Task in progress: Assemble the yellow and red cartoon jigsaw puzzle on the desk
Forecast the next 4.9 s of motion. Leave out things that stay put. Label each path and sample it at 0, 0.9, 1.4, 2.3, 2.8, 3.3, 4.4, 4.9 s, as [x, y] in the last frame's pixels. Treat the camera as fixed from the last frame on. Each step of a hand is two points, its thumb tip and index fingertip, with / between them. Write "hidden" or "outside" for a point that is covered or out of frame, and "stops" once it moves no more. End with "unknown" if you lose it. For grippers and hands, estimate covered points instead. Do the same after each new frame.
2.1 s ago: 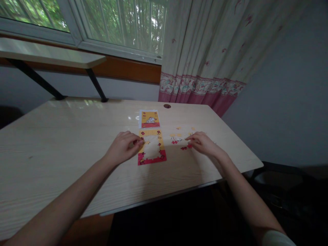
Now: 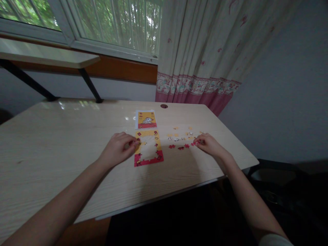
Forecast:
yellow jigsaw piece: hidden hidden hidden [202, 134] [201, 132] [201, 133] [156, 133] [150, 141]
left hand: [138, 144]/[138, 144] [137, 138]/[137, 139] [133, 132]/[132, 134] [134, 137]/[132, 137] [135, 137]/[133, 138] [135, 137]/[133, 138] [148, 141]/[149, 140] [148, 141]/[147, 143]
right hand: [196, 144]/[194, 144] [203, 130]/[202, 131] [201, 135]/[202, 133] [200, 135]/[204, 134] [202, 132]/[203, 132] [201, 134]/[202, 133] [158, 138]/[159, 134] [150, 143]/[149, 139]

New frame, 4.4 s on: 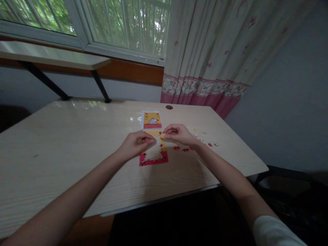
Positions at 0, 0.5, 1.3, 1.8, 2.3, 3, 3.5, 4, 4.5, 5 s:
yellow jigsaw piece: [161, 133] [155, 141] [155, 140] [155, 142] [156, 143] [157, 143] [159, 150] [158, 149] [157, 143] [158, 142]
left hand: [153, 141]/[154, 141] [153, 141]/[152, 143] [153, 140]/[153, 143] [152, 141]/[152, 144] [154, 145]/[155, 142] [153, 146]/[154, 143] [150, 147]/[152, 144] [155, 148]/[157, 150] [153, 144]/[153, 146] [155, 142]/[154, 145]
right hand: [163, 138]/[164, 134] [155, 143]/[154, 139] [157, 143]/[157, 138] [157, 145]/[157, 142] [159, 146]/[161, 141] [158, 147]/[160, 143] [161, 155]/[162, 151] [161, 152]/[161, 149] [161, 144]/[160, 142] [161, 143]/[162, 143]

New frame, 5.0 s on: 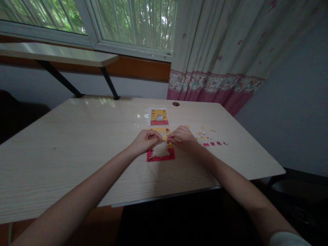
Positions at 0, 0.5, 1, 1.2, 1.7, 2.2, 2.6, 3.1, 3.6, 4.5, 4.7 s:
yellow jigsaw piece: [165, 139] [166, 145] [168, 146] [168, 146] [168, 146] [167, 146] [167, 146] [167, 145] [169, 144] [154, 144] [153, 145]
left hand: [161, 139]/[161, 141] [158, 146]/[163, 147] [157, 146]/[165, 149] [157, 146]/[165, 149] [157, 147]/[165, 149] [155, 146]/[162, 148] [162, 149]/[164, 146] [164, 149]/[164, 146] [164, 145]/[166, 143] [149, 143]/[148, 132] [151, 145]/[149, 131]
right hand: [168, 140]/[169, 139] [170, 145]/[169, 147] [171, 145]/[170, 145] [171, 147]/[170, 147] [172, 148]/[171, 149] [173, 148]/[171, 149] [173, 148]/[171, 149] [172, 148]/[172, 150] [172, 149]/[172, 149] [158, 147]/[157, 145] [158, 148]/[157, 145]

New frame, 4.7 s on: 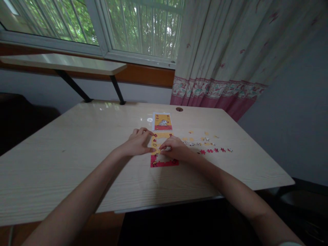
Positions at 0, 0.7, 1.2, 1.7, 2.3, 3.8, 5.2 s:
red and white jigsaw piece: [230, 150] [230, 150] [230, 150] [230, 150] [230, 150] [231, 149] [224, 145]
left hand: [155, 150]/[153, 135] [155, 151]/[153, 136] [156, 151]/[152, 137] [152, 151]/[151, 136] [151, 151]/[151, 138] [150, 140]/[149, 137] [149, 139]/[150, 136]
right hand: [161, 153]/[160, 150] [161, 153]/[160, 152] [162, 154]/[161, 155] [159, 154]/[159, 151] [159, 152]/[159, 150] [230, 151]/[230, 150] [221, 140]/[220, 142]

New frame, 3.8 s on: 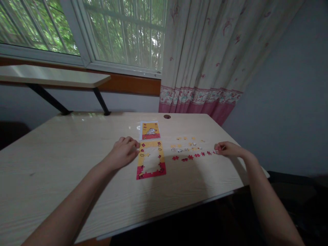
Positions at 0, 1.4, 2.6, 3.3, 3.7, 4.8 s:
yellow jigsaw piece: hidden hidden [166, 146] [152, 148] [151, 151] [149, 161]
red and white jigsaw piece: [216, 152] [209, 149] stops
left hand: [138, 150]/[137, 148] [137, 150]/[138, 146] [146, 154]/[148, 155] [147, 149]/[145, 152] [146, 149]/[145, 151] [143, 162]/[143, 143]
right hand: [217, 153]/[217, 152] [208, 144]/[208, 145] [166, 148]/[166, 146] [154, 152]/[155, 148] [155, 153]/[155, 152] [151, 162]/[152, 162]

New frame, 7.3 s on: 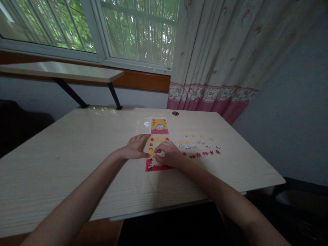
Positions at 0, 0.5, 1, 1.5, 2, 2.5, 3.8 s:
yellow jigsaw piece: [154, 154] [155, 156] [159, 149] [161, 143] [160, 144] [174, 138] [209, 139]
left hand: [150, 156]/[151, 136] [150, 156]/[151, 136] [157, 148]/[158, 149] [155, 145]/[154, 147] [154, 145]/[154, 147] [155, 142]/[155, 144] [146, 139]/[146, 142]
right hand: [155, 156]/[156, 153] [156, 159]/[157, 155] [161, 152]/[161, 148] [164, 145]/[165, 143] [163, 146]/[163, 145] [177, 138]/[178, 138] [210, 140]/[210, 140]

